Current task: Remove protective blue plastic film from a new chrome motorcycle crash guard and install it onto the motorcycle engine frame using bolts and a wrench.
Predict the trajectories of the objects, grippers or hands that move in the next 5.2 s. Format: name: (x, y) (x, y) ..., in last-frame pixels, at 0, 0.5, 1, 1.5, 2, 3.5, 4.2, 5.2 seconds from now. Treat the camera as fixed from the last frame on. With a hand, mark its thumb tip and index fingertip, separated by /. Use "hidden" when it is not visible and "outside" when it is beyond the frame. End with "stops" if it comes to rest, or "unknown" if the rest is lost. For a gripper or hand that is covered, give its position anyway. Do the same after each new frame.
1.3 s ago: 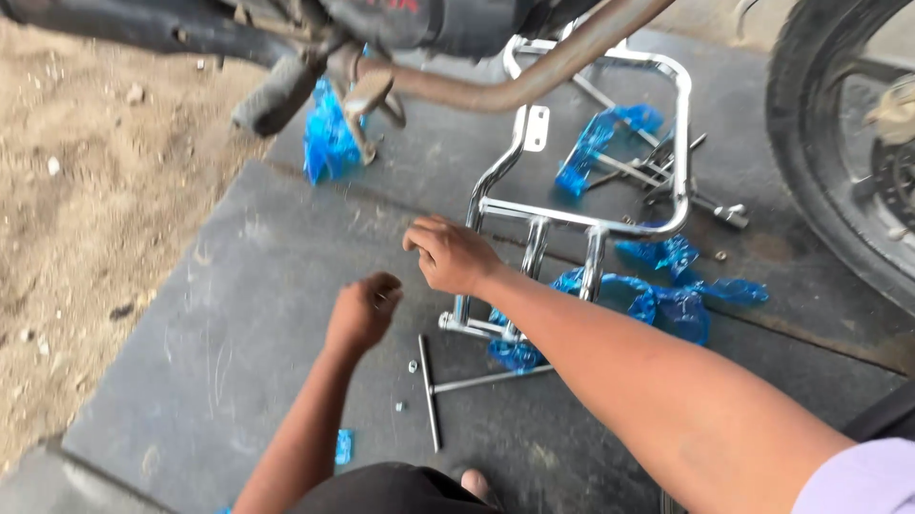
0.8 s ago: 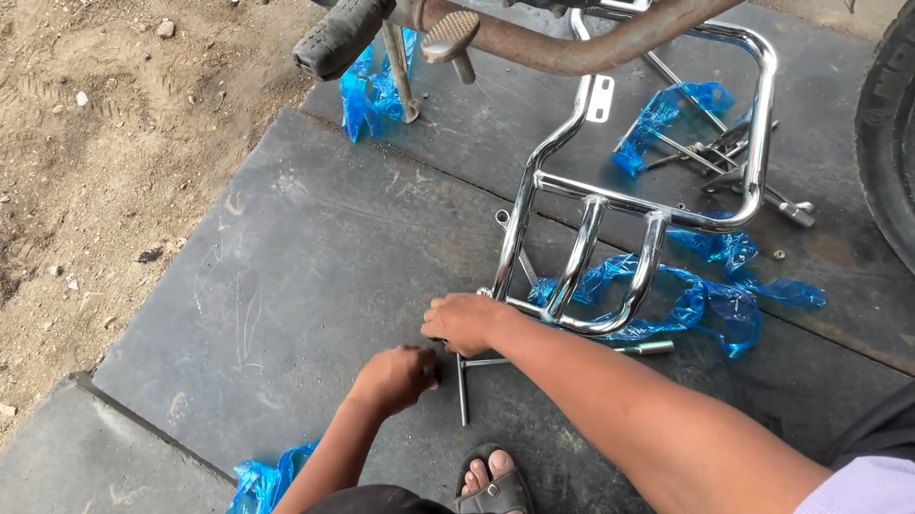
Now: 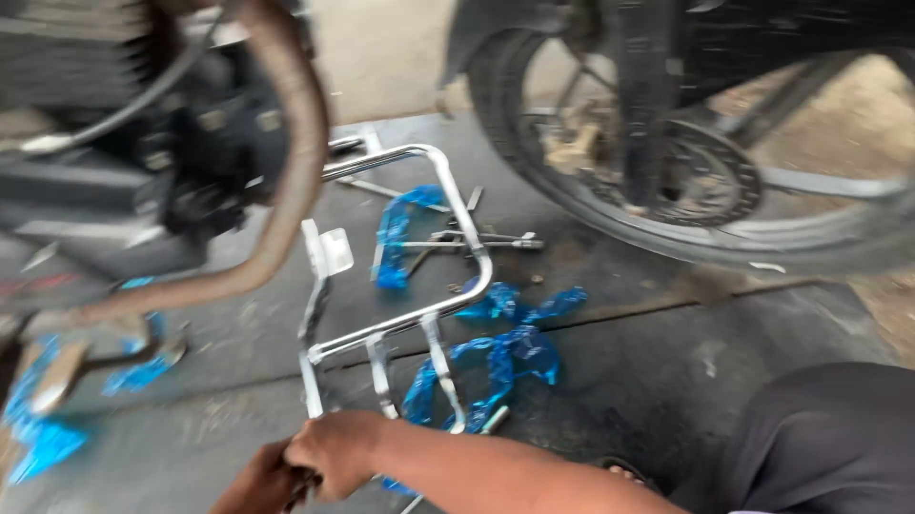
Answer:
chrome crash guard: (393, 307) (393, 307) (393, 307) (393, 307) (393, 307) (393, 307) (393, 307) (172, 331)

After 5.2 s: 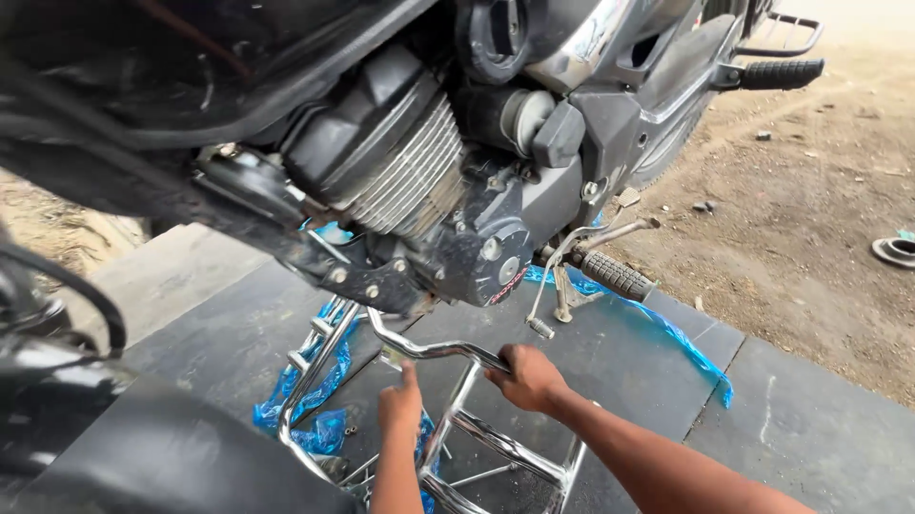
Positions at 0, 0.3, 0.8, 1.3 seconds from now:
chrome crash guard: (422, 400) (432, 401) (464, 425) (476, 385)
left hand: (408, 360)/(415, 398) (385, 335)/(389, 371) (404, 364)/(400, 385) (406, 321)/(400, 350)
right hand: (488, 375)/(506, 376) (463, 381)/(475, 374) (459, 379)/(489, 347) (475, 292)/(494, 266)

